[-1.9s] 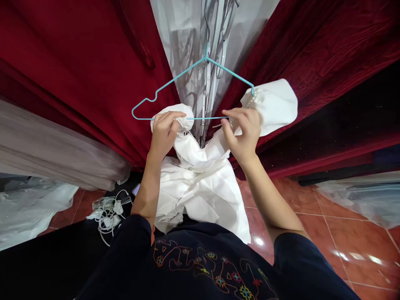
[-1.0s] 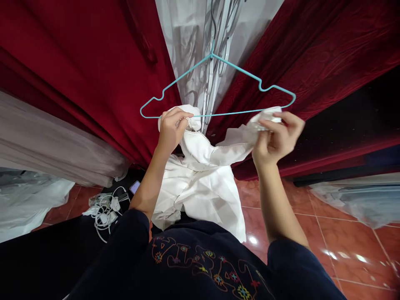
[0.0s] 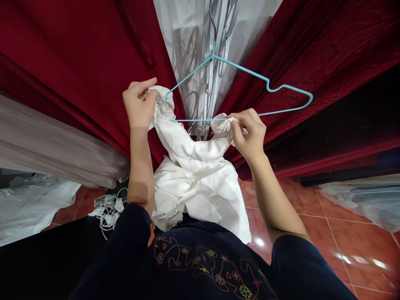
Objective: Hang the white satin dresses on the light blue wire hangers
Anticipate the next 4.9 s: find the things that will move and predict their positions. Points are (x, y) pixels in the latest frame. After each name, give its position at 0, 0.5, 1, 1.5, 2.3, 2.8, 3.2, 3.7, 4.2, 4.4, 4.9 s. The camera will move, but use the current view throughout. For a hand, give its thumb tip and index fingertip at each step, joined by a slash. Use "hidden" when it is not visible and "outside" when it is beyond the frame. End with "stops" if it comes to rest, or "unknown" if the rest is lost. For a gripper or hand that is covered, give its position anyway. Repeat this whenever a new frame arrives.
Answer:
left hand: (155, 85)/(151, 81) (195, 123)/(207, 118) (191, 122)/(206, 121) (189, 123)/(203, 121) (172, 112)/(165, 100) (132, 111)/(136, 105) (186, 131)/(195, 120) (186, 120)/(199, 114) (192, 119)/(205, 116) (194, 118)/(206, 114) (144, 132)/(144, 126)
right hand: (233, 121)/(226, 120) (232, 119)/(226, 119) (317, 107)/(321, 107) (266, 75)/(265, 63) (208, 121)/(206, 119) (207, 116)/(207, 117) (205, 117)/(203, 118) (260, 93)/(260, 85) (287, 125)/(286, 125) (235, 121)/(227, 114) (229, 118)/(224, 116)

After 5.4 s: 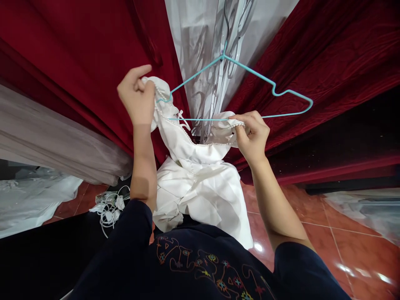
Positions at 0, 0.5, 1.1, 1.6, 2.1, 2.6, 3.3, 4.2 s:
left hand: (153, 75)/(147, 71) (195, 115)/(202, 111) (198, 120)/(210, 122) (199, 122)/(210, 125) (198, 123)/(209, 125) (199, 122)/(210, 124) (197, 123)/(209, 125) (172, 110)/(157, 96)
right hand: (236, 122)/(229, 121) (236, 119)/(230, 120) (315, 118)/(327, 122) (289, 70)/(296, 69) (270, 91)/(264, 92) (292, 83)/(288, 93) (299, 78)/(297, 91) (213, 123)/(209, 123)

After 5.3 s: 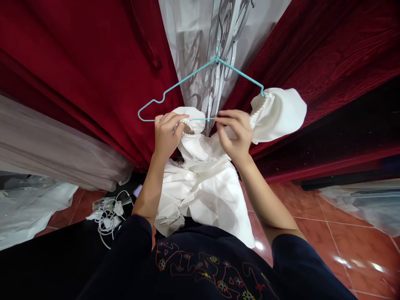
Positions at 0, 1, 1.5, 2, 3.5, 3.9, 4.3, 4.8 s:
left hand: (181, 121)/(188, 118) (182, 122)/(191, 118) (168, 131)/(173, 126) (121, 92)/(116, 89) (191, 123)/(205, 123) (189, 121)/(200, 122) (180, 121)/(192, 116) (145, 102)/(152, 100)
right hand: (220, 124)/(215, 120) (276, 126)/(272, 124) (233, 119)/(230, 119) (232, 120)/(229, 120) (309, 86)/(318, 81) (266, 88)/(268, 78) (219, 126)/(213, 120) (222, 125)/(212, 119)

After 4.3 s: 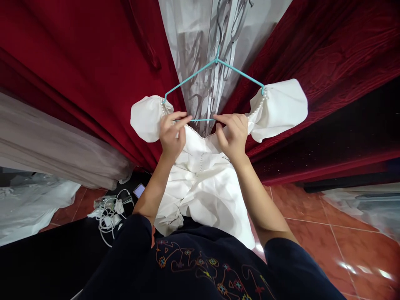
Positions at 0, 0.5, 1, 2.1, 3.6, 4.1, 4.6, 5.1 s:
left hand: (179, 121)/(191, 117) (145, 103)/(152, 100) (156, 131)/(162, 129) (182, 121)/(192, 118) (164, 85)/(161, 78) (203, 122)/(216, 120) (197, 122)/(211, 122) (197, 123)/(210, 123)
right hand: (218, 126)/(212, 120) (221, 125)/(211, 119) (218, 128)/(207, 121) (312, 104)/(301, 97) (237, 123)/(228, 122) (235, 125)/(232, 121) (312, 105)/(350, 96) (260, 86)/(282, 65)

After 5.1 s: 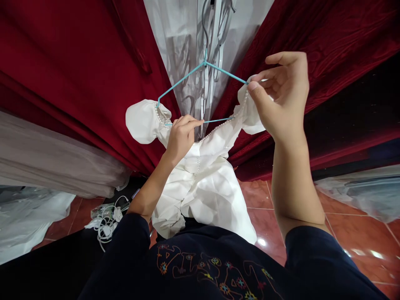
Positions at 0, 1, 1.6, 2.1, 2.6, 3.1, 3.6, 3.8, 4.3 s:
left hand: (191, 125)/(205, 124) (147, 106)/(153, 102) (173, 132)/(182, 126) (184, 126)/(193, 122) (183, 125)/(192, 122) (185, 125)/(195, 122) (175, 141)/(178, 133) (152, 132)/(150, 128) (154, 93)/(149, 90)
right hand: (249, 87)/(268, 66) (216, 125)/(208, 121) (212, 128)/(202, 120) (240, 101)/(244, 85) (305, 92)/(300, 86) (247, 122)/(243, 119) (225, 123)/(219, 121) stops

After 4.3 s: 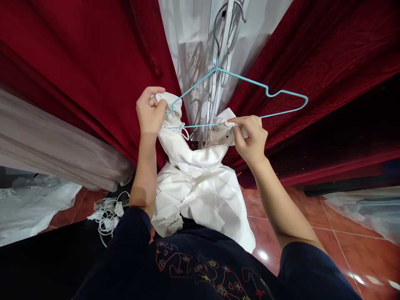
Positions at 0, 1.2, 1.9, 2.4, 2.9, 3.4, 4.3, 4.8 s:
light blue wire hanger: (217, 97) (213, 96) (211, 97) (212, 97) (211, 98) (212, 96) (209, 96) (208, 96)
left hand: (164, 94)/(159, 91) (202, 124)/(217, 127) (196, 126)/(210, 129) (198, 126)/(213, 126) (196, 127)/(211, 127) (198, 124)/(208, 121) (148, 127)/(153, 124) (190, 125)/(197, 121)
right hand: (233, 126)/(226, 126) (242, 130)/(239, 127) (299, 106)/(300, 98) (280, 111)/(285, 104) (251, 80)/(264, 74) (219, 129)/(214, 123) (213, 126)/(210, 126) (214, 133)/(210, 124)

